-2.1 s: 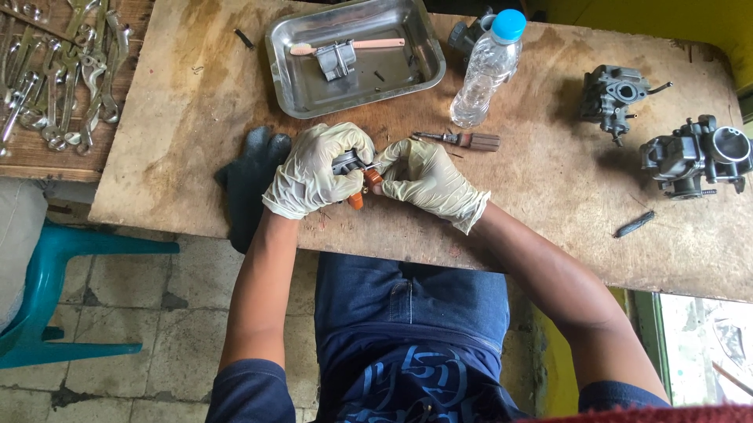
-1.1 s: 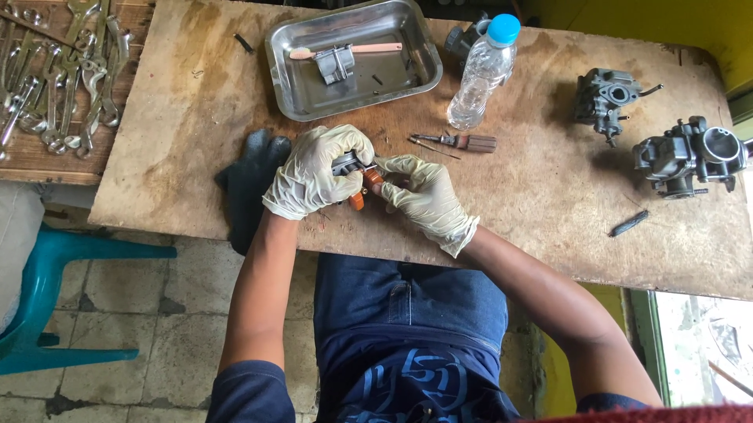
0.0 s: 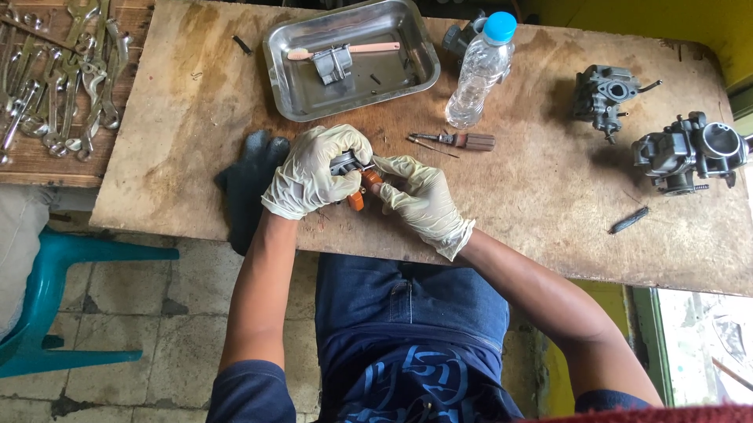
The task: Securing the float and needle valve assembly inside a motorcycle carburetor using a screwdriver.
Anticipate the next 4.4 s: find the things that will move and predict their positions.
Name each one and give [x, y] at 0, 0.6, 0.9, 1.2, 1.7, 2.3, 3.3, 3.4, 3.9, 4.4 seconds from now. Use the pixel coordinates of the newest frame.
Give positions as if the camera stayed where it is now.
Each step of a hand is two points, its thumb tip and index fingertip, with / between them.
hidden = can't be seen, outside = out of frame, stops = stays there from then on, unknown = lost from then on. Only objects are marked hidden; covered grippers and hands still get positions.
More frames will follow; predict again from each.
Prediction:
right hand: [362, 186]/[367, 159] [364, 186]/[368, 160] [363, 187]/[368, 160] [364, 186]/[368, 159] [361, 189]/[367, 163] [361, 190]/[368, 163] [360, 192]/[369, 166] [362, 191]/[368, 165] [363, 192]/[367, 166] [371, 170]/[373, 170]

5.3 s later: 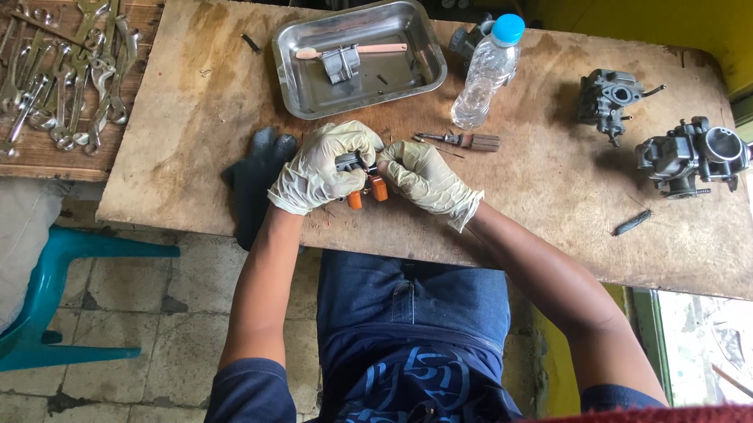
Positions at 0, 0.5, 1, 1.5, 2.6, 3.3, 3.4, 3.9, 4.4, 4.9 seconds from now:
small grey carburetor body: [347, 162] [349, 162] [350, 161] [366, 173] [346, 176] stops
left hand: [366, 174]/[369, 164] [368, 173]/[371, 165] [367, 173]/[370, 163] [376, 162]/[384, 151] [360, 197]/[368, 158] [369, 210]/[368, 157] stops
right hand: [375, 164]/[380, 175] [372, 160]/[376, 174] [388, 175]/[373, 176] [374, 187]/[381, 172] [371, 177]/[373, 168] [367, 181]/[366, 164] [367, 182]/[367, 163] stops

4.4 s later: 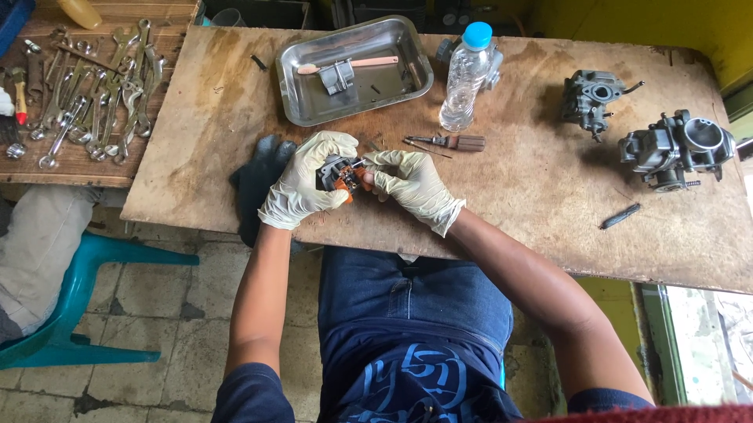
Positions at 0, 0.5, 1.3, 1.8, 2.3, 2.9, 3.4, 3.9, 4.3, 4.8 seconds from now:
right hand: [356, 176]/[360, 161] [358, 179]/[361, 160] [361, 160]/[361, 159] [361, 161]/[361, 161] [355, 187]/[356, 163] [359, 194]/[355, 160] [358, 187]/[357, 160] [360, 184]/[359, 156] [361, 183]/[361, 154] [366, 185]/[363, 157]

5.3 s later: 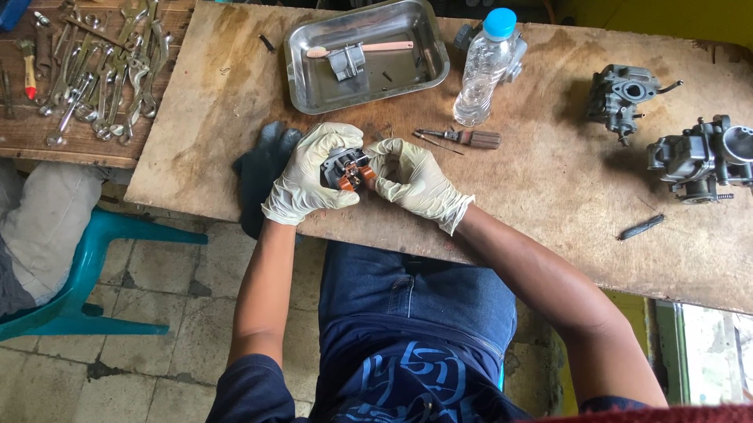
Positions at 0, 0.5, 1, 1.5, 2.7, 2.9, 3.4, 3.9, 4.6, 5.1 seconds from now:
orange carburetor float: [356, 180] [355, 178] [355, 177] [356, 177] [355, 176] [363, 177] [373, 181] [389, 176] hidden hidden
right hand: [362, 182]/[365, 155] [358, 183]/[363, 153] [362, 161]/[360, 157] [358, 153]/[356, 155] [367, 186]/[364, 160] [375, 179]/[371, 157] [368, 173]/[366, 159] [392, 174]/[372, 149] [356, 169]/[362, 168] [354, 173]/[375, 173]

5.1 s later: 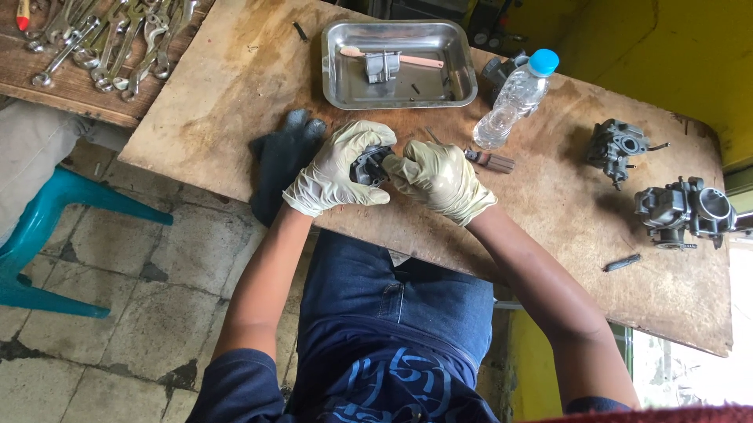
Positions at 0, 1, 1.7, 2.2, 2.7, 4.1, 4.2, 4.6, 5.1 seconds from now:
orange carburetor float: hidden hidden [428, 168] [420, 168] [412, 167] [399, 179] stops
left hand: [390, 207]/[394, 144] [395, 166]/[395, 135] [394, 165]/[394, 130] [395, 157]/[388, 126] [397, 164]/[395, 139] [397, 165]/[395, 141] [396, 167]/[394, 143] [399, 160]/[393, 140] [395, 165]/[395, 147]
right hand: [391, 171]/[411, 175] [389, 166]/[398, 163] [408, 159]/[413, 159] [399, 163]/[403, 161] [413, 162]/[405, 148] [403, 167]/[404, 156] [403, 167]/[404, 154] [402, 164]/[399, 150] [402, 166]/[400, 162]

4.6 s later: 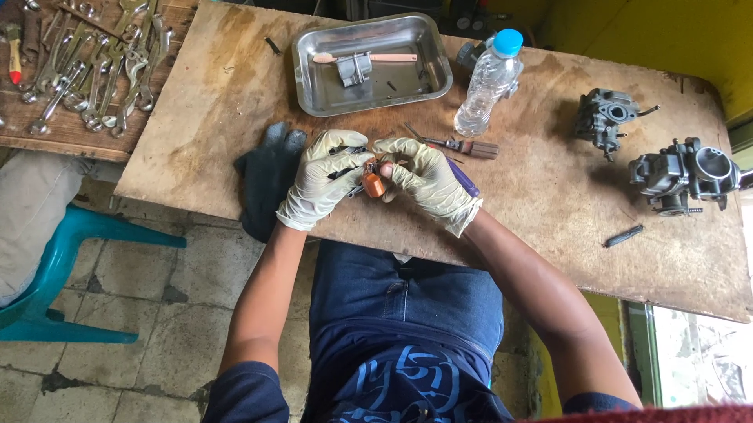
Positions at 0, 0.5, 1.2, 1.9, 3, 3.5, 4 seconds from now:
left hand: [373, 162]/[365, 142] [371, 167]/[368, 149] [372, 160]/[363, 142] [379, 166]/[371, 146] [375, 182]/[370, 143] [372, 196]/[370, 145] [377, 192]/[370, 147]
right hand: [375, 166]/[372, 152] [378, 167]/[376, 163] [378, 169]/[380, 160] [377, 171]/[381, 157] [378, 165]/[385, 156] [380, 160]/[388, 150] [365, 195]/[377, 152]

